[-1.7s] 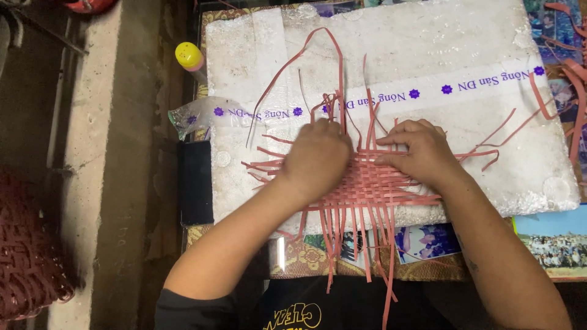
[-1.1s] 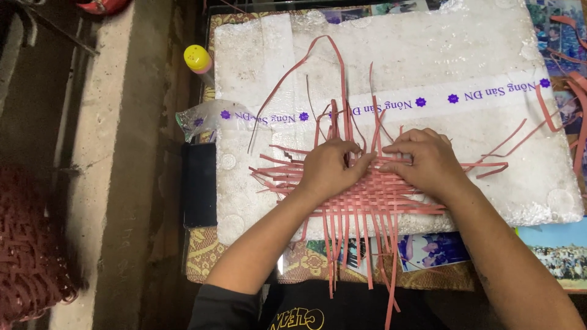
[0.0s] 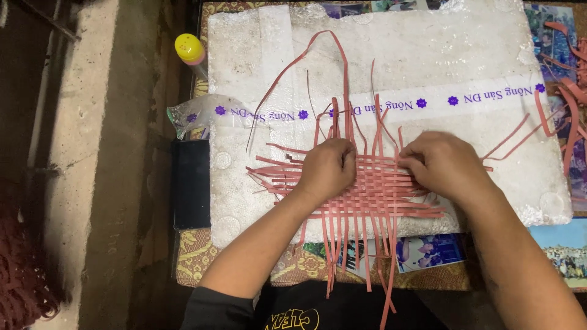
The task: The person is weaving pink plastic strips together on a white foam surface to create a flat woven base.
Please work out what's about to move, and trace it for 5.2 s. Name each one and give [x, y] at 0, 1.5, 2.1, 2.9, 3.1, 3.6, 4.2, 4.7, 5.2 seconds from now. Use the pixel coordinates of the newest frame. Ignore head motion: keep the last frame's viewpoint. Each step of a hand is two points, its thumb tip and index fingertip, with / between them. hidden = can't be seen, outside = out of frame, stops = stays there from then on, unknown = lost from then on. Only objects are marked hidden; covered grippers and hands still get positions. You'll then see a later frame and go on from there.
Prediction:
pink woven plastic strip base: [365, 187] [357, 185] [360, 187] [362, 190] [360, 189] [356, 186] stops
left hand: [347, 155]/[352, 164] [357, 121]/[349, 121] [358, 130]/[351, 130] [351, 180]/[364, 179] [345, 151]/[357, 140] [342, 159]/[344, 158] [348, 154]/[352, 152] [341, 149]/[335, 152] [339, 137]/[331, 124]
right hand: [402, 160]/[405, 159] [364, 160]/[365, 162] [365, 160]/[365, 160] [364, 152]/[362, 156] [367, 158]/[362, 156] [356, 158]/[351, 154] [355, 161]/[359, 164] [350, 163]/[349, 162] [350, 161]/[349, 162]

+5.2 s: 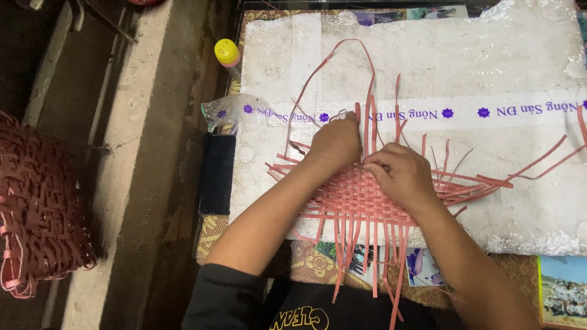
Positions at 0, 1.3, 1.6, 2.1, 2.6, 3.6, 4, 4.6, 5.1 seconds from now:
left hand: [357, 140]/[351, 127] [353, 155]/[344, 155] [357, 171]/[360, 171] [365, 169]/[357, 170] [353, 155]/[349, 157] [343, 162]/[344, 162] [342, 164]/[340, 163] [341, 154]/[347, 153] [344, 145]/[341, 148]
right hand: [366, 164]/[366, 165] [370, 161]/[368, 159] [371, 159]/[368, 158] [370, 163]/[370, 163] [371, 162]/[367, 158] [358, 159]/[355, 158] [355, 163]/[349, 161] stops

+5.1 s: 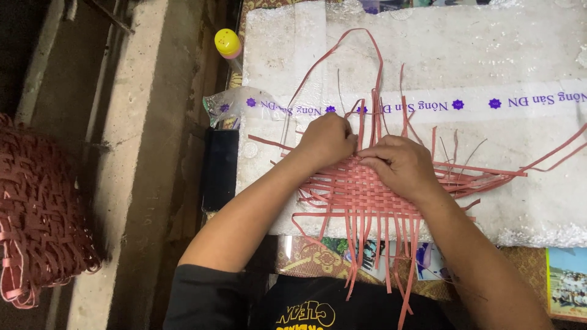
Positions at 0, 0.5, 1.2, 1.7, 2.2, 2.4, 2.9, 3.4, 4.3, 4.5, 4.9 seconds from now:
left hand: [352, 138]/[348, 141] [351, 143]/[354, 142] [349, 155]/[352, 151] [345, 140]/[350, 133] [349, 144]/[350, 141] [344, 146]/[343, 147] [327, 142]/[328, 146] [348, 151]/[346, 153] [342, 140]/[347, 130] [348, 141]/[350, 133] [350, 137]/[350, 139]
right hand: [363, 158]/[361, 155] [361, 153]/[359, 153] [366, 145]/[364, 149] [365, 149]/[361, 146] [365, 154]/[365, 142] [357, 165]/[358, 140] [357, 166]/[360, 147] [357, 152]/[349, 152] [354, 153]/[355, 152] stops

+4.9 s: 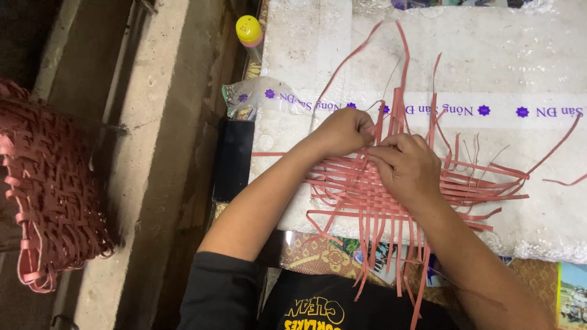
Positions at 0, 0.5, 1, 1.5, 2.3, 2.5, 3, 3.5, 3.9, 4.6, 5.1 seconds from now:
pink woven plastic strip base: [390, 184] [390, 186] [390, 186] [390, 187] [391, 185] [390, 186] [383, 197] [380, 200] [369, 190] stops
left hand: [370, 137]/[370, 139] [353, 149]/[357, 145] [373, 152]/[369, 155] [366, 144]/[358, 143] [397, 264]/[381, 232] [370, 243]/[365, 206] [337, 200]/[345, 187] [372, 220]/[364, 189] [358, 196]/[333, 169] [358, 196]/[341, 177] [360, 201]/[344, 184]
right hand: [372, 153]/[370, 153] [374, 148]/[373, 147] [376, 151]/[374, 149] [396, 186]/[402, 162] [402, 182]/[428, 156] [404, 181]/[431, 156] [406, 250]/[428, 240] [373, 179]/[366, 162] [359, 171]/[355, 157] [362, 170]/[359, 163] [364, 173]/[362, 168]

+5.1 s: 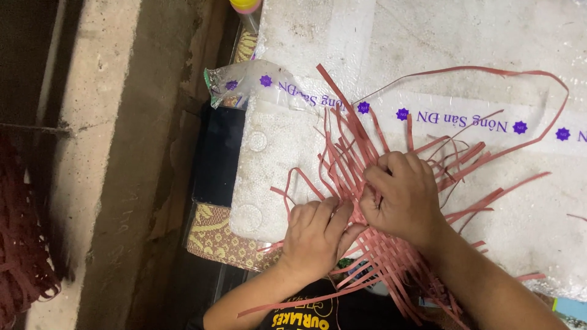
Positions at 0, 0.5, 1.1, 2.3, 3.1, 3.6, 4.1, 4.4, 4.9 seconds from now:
pink woven plastic strip base: [378, 213] [392, 234] [406, 260] [410, 210] [408, 212] [407, 218] [408, 212] stops
left hand: [367, 228]/[349, 204] [332, 263]/[337, 233] [334, 247]/[343, 244] unknown
right hand: [374, 189]/[372, 183] [403, 247]/[424, 201] [431, 279]/[445, 253] [414, 196]/[408, 187] [414, 198]/[406, 192] [411, 197]/[409, 185] [412, 194]/[404, 183] [410, 195]/[404, 184] [414, 189]/[406, 176]

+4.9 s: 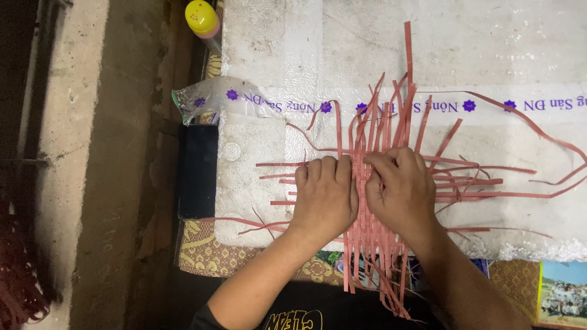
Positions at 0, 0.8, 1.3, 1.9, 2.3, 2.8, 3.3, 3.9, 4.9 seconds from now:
pink woven plastic strip base: [374, 197] [376, 199] [383, 204] [383, 198] [383, 195] [384, 197] [379, 193] [379, 195] [373, 210]
left hand: [353, 183]/[346, 160] [363, 187]/[346, 169] [375, 213]/[384, 186] [378, 178]/[364, 165] [377, 177]/[365, 165] [377, 176]/[356, 147] [375, 176]/[349, 147] [377, 178]/[353, 167] [341, 244]/[327, 199]
right hand: [378, 174]/[369, 163] [388, 180]/[379, 168] [407, 180]/[398, 165] [404, 175]/[396, 166] [403, 173]/[395, 166] [401, 170]/[390, 152] [394, 163]/[385, 154] [394, 164]/[385, 159] [400, 229]/[402, 177]

